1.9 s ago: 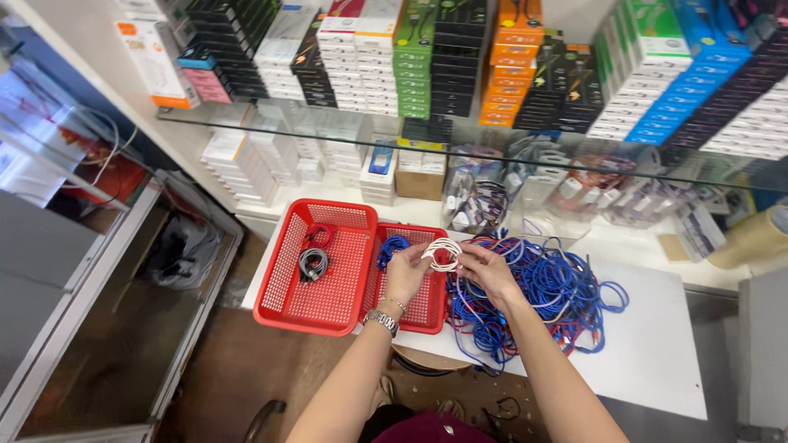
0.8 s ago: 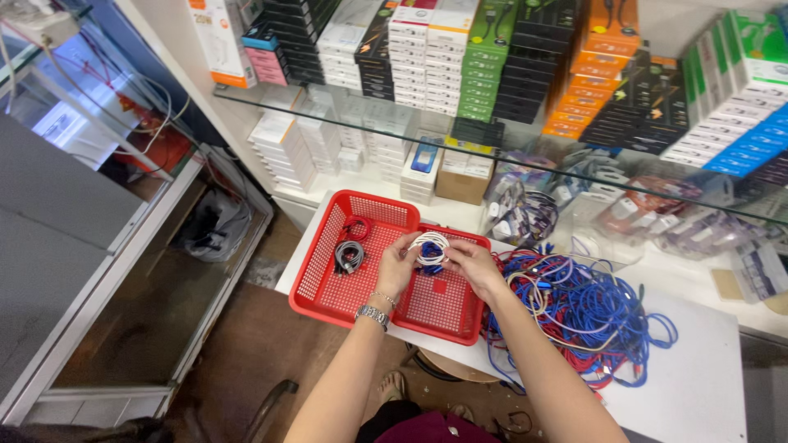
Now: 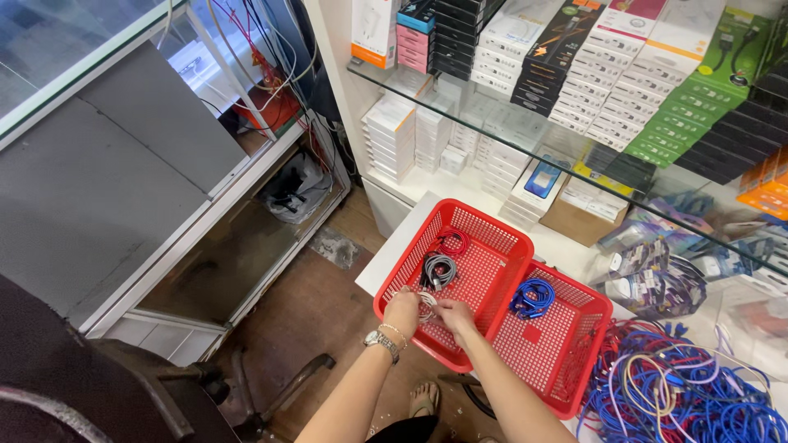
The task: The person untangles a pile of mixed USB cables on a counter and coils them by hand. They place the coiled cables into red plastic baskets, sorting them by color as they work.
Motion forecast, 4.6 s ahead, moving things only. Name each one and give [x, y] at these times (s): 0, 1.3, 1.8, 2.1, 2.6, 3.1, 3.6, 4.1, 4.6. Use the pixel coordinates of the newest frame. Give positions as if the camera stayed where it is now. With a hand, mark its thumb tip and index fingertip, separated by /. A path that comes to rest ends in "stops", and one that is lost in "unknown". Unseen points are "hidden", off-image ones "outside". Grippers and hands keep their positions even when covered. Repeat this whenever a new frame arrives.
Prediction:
coiled white cable: [425, 306] [421, 317] [410, 313] [402, 310] stops
coiled grey and black cable bundle: [437, 272] [454, 299] [444, 327] [437, 340] [445, 341] stops
left hand: [413, 310]/[418, 304] [439, 298]/[445, 299] [427, 297]/[423, 299] [441, 286]/[436, 285] [589, 324]/[588, 319] [670, 379]/[668, 374] outside [756, 356]/[774, 382] [716, 379]/[728, 385]
right hand: [432, 305]/[427, 304] [460, 299]/[458, 286] [458, 320]/[457, 313] [445, 323]/[445, 318] [596, 341]/[592, 333] [759, 432]/[782, 437] outside outside outside

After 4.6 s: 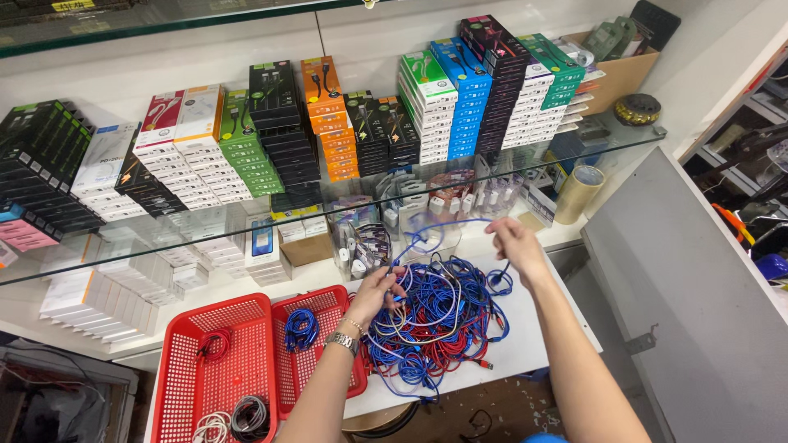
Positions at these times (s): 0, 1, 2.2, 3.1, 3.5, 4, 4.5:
blue USB cable: [437, 226] [421, 278] [414, 275] [402, 261] [444, 266] [411, 285] [430, 278]
left hand: [392, 275]/[403, 271] [411, 269]/[416, 273] [407, 279]/[409, 278] [378, 258]/[383, 250] [376, 277]/[382, 270] [400, 273]/[406, 268] [407, 284]/[411, 294]
right hand: [496, 224]/[488, 231] [437, 293]/[433, 284] [420, 283]/[420, 264] [425, 304]/[429, 301] [500, 262]/[494, 272] [418, 304]/[413, 310] [465, 271]/[462, 269]

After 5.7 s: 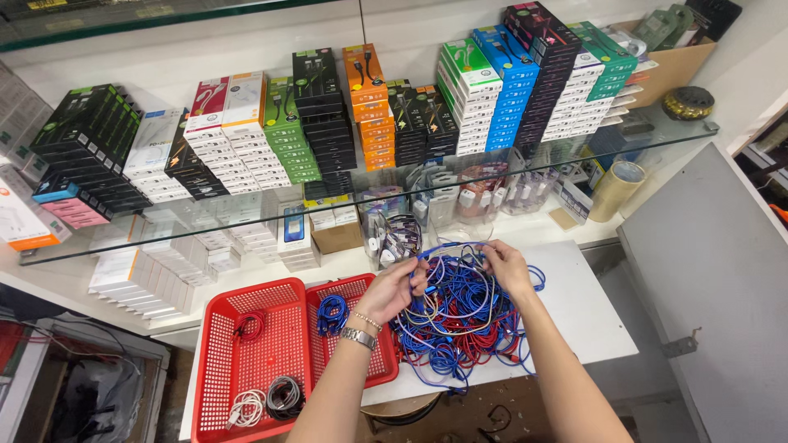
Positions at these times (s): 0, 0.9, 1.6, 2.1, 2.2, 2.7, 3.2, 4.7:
blue USB cable: [446, 247] [441, 267] [450, 289] [438, 267] [439, 273] [386, 280] [414, 271] [408, 268]
left hand: [413, 258]/[424, 268] [428, 260]/[447, 273] [433, 280]/[431, 297] [372, 247]/[376, 256] [363, 246]/[366, 254] [361, 250]/[364, 256] [396, 242]/[402, 249] [418, 294]/[413, 280]
right hand: [483, 250]/[475, 250] [461, 267]/[455, 270] [471, 291]/[468, 301] [518, 266]/[508, 274] [521, 279]/[513, 287] [562, 352]/[560, 321] [426, 286]/[421, 294] [476, 306]/[465, 306]

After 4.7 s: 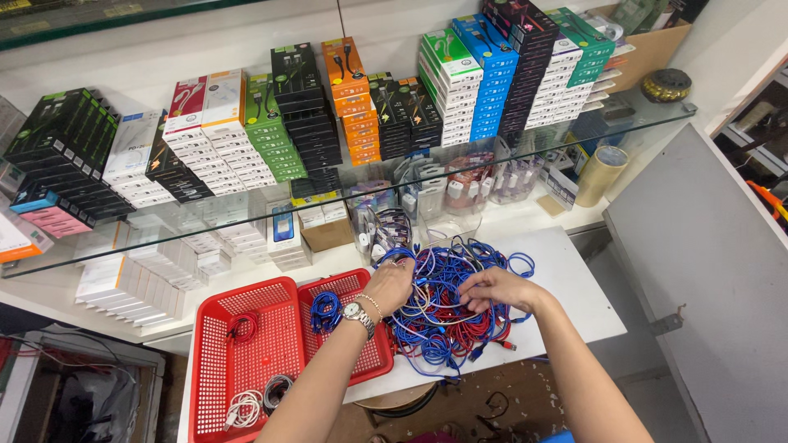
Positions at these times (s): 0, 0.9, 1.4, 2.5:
blue USB cable: [400, 258] [424, 253] [413, 262] [435, 267]
left hand: [411, 284]/[406, 270] [399, 244]/[401, 258] [414, 244]/[411, 244] [440, 256]/[434, 259]
right hand: [468, 293]/[458, 294] [505, 248]/[506, 262] [422, 293]/[421, 306] [438, 294]/[433, 289]

